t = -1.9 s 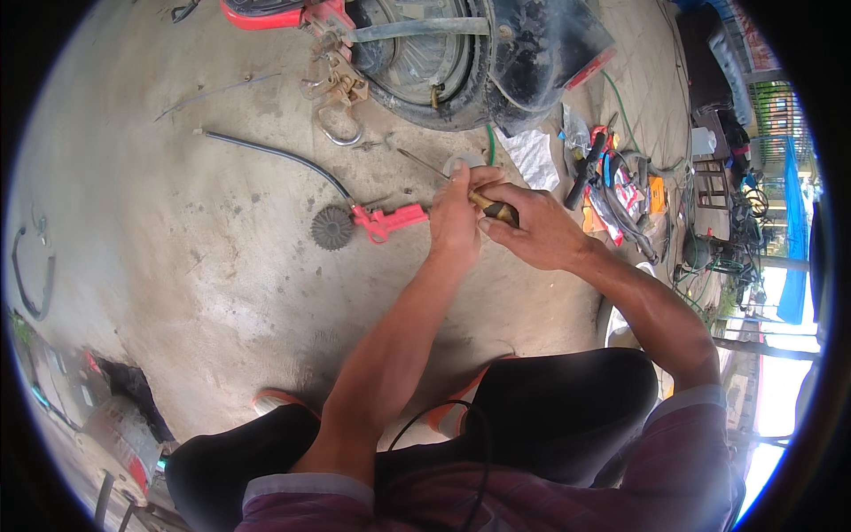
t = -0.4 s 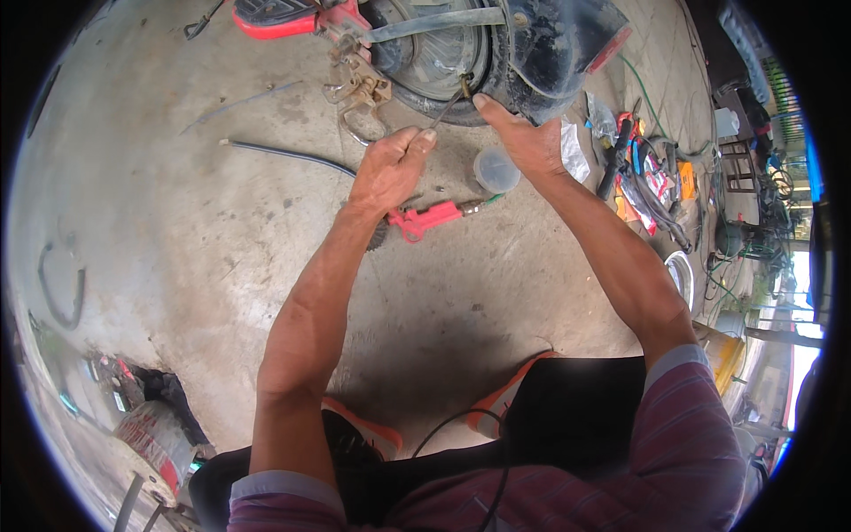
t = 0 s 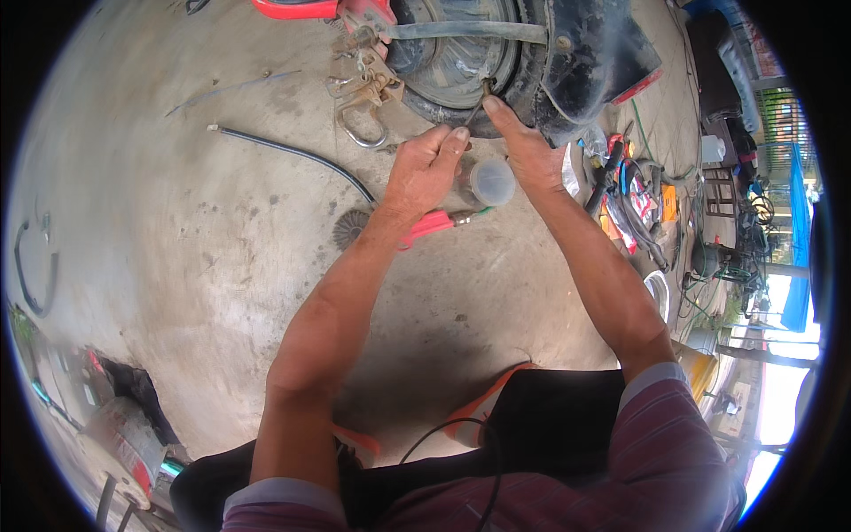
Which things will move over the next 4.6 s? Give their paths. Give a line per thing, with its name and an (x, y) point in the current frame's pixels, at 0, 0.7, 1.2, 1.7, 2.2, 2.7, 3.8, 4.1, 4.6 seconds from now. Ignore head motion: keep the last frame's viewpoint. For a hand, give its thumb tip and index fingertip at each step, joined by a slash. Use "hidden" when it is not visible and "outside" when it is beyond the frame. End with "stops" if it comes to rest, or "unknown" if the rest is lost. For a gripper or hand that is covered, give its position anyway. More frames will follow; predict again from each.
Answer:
yellow-handled screwdriver: (459, 134) (480, 141) (479, 151) (456, 152) (481, 155) (498, 156) (579, 168) (555, 120) (500, 100)
left hand: (463, 131)/(461, 153) (484, 132)/(493, 160) (483, 139)/(491, 161) (461, 158)/(461, 178) (492, 167)/(488, 183) (513, 160)/(508, 169) (496, 86)/(495, 93) (479, 103)/(478, 105) (467, 105)/(467, 116)
right hand: (486, 100)/(495, 88) (475, 102)/(495, 81) (476, 96)/(499, 85) (476, 93)/(503, 74) (478, 91)/(500, 73) (481, 94)/(509, 71) (613, 232)/(606, 182) (617, 178)/(591, 126) (530, 117)/(533, 97)

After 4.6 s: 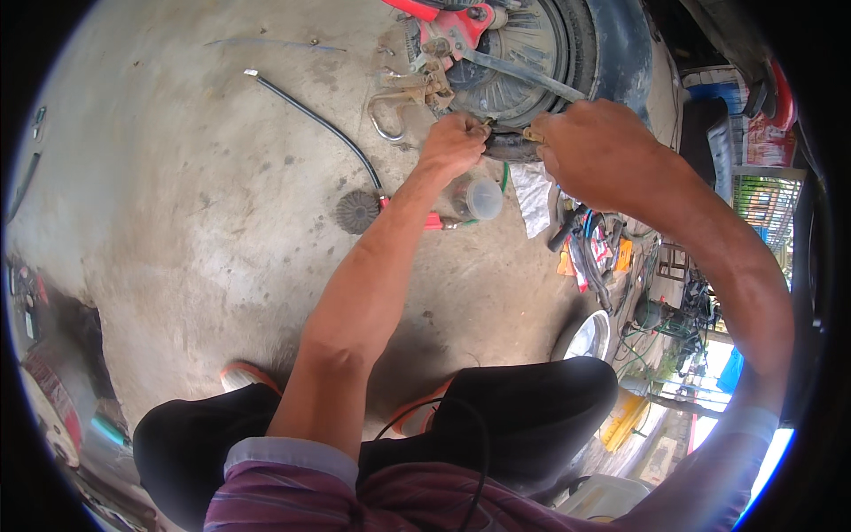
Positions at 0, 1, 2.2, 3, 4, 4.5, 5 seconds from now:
yellow-handled screwdriver: (529, 134) (513, 168) (518, 167) (513, 172) (469, 242) (439, 252) (426, 277)
left hand: (485, 128)/(480, 138) (476, 127)/(471, 135) (463, 112)/(489, 125) (459, 113)/(484, 119) (466, 130)/(457, 124) (466, 122)/(457, 122) (468, 118)/(459, 117)
right hand: (549, 154)/(554, 139) (517, 202)/(513, 193) (512, 195)/(512, 206) (510, 208)/(517, 185) (471, 267)/(474, 259) (444, 280)/(448, 270) (440, 307)/(440, 295)

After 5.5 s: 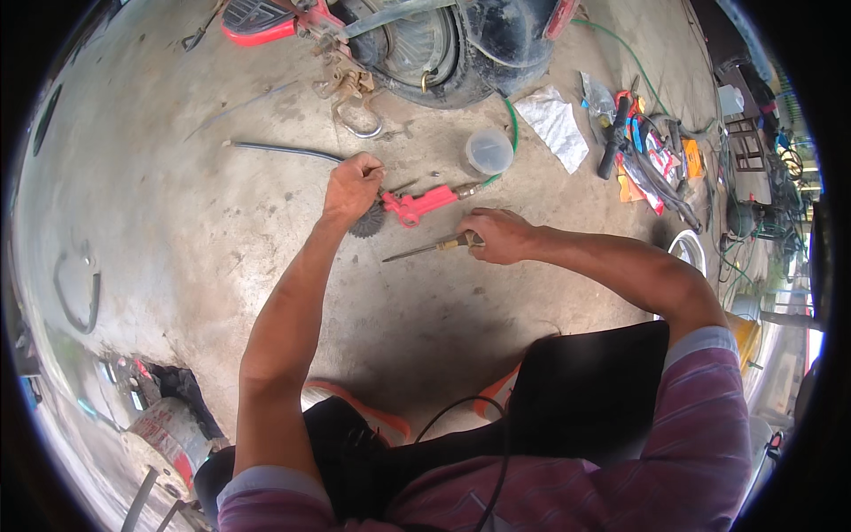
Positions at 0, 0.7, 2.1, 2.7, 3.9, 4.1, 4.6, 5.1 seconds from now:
small metal valve tool: (404, 185) (404, 185) (447, 115) (440, 118) (402, 108) stops
left hand: (382, 171)/(380, 171) (385, 151)/(383, 140) (428, 78)/(432, 86) (425, 75)/(432, 81) (400, 85)/(405, 84) (395, 82)/(397, 82) (394, 87)/(397, 93) (406, 85)/(414, 93)
right hand: (477, 251)/(466, 235) (460, 205)/(459, 196) (449, 124)/(445, 136) (444, 114)/(439, 132) (410, 99)/(407, 122) (408, 111)/(414, 130) (416, 108)/(403, 122) (414, 105)/(405, 125)

